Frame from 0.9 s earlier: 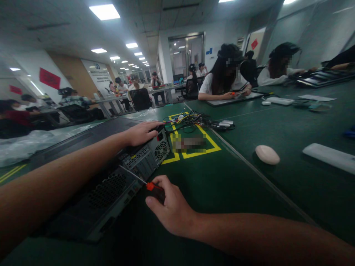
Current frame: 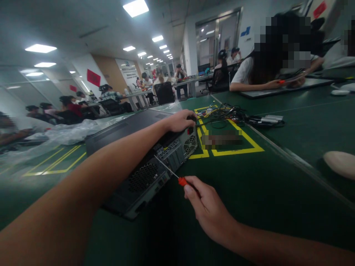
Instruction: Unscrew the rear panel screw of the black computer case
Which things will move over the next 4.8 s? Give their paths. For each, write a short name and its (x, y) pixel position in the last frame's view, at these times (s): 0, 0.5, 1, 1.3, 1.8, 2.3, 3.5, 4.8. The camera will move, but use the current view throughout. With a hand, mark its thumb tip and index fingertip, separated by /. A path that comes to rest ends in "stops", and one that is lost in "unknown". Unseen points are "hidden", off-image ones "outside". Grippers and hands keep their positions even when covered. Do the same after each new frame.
left hand: (193, 124)/(197, 121) (193, 119)/(195, 120) (178, 121)/(182, 120) stops
right hand: (184, 185)/(179, 190) (182, 189)/(182, 186) (182, 188)/(181, 186) (184, 184)/(179, 186) (181, 190)/(183, 188) (182, 188)/(179, 191) (177, 192)/(180, 189) (177, 194)/(183, 189)

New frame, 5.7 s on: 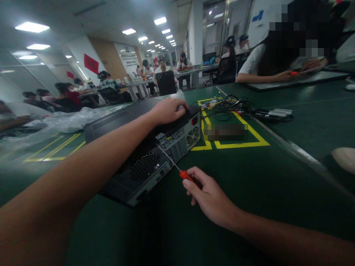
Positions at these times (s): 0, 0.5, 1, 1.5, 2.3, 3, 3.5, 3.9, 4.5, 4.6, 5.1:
right hand: (181, 179)/(181, 182) (179, 184)/(183, 176) (179, 184)/(185, 179) (181, 178)/(182, 179) (180, 182)/(185, 178) (182, 178)/(182, 175) (184, 175)/(183, 180) (183, 182)/(187, 177) (184, 178)/(183, 177) (185, 175)/(183, 179) (185, 181)/(188, 175)

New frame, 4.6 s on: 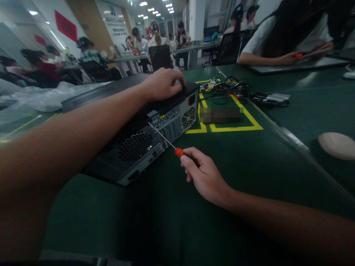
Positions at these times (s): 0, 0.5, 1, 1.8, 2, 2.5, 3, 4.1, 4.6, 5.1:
right hand: (180, 156)/(177, 159) (179, 161)/(182, 156) (179, 155)/(178, 157) (177, 158)/(181, 157) (178, 159)/(180, 159) (177, 160)/(179, 155) stops

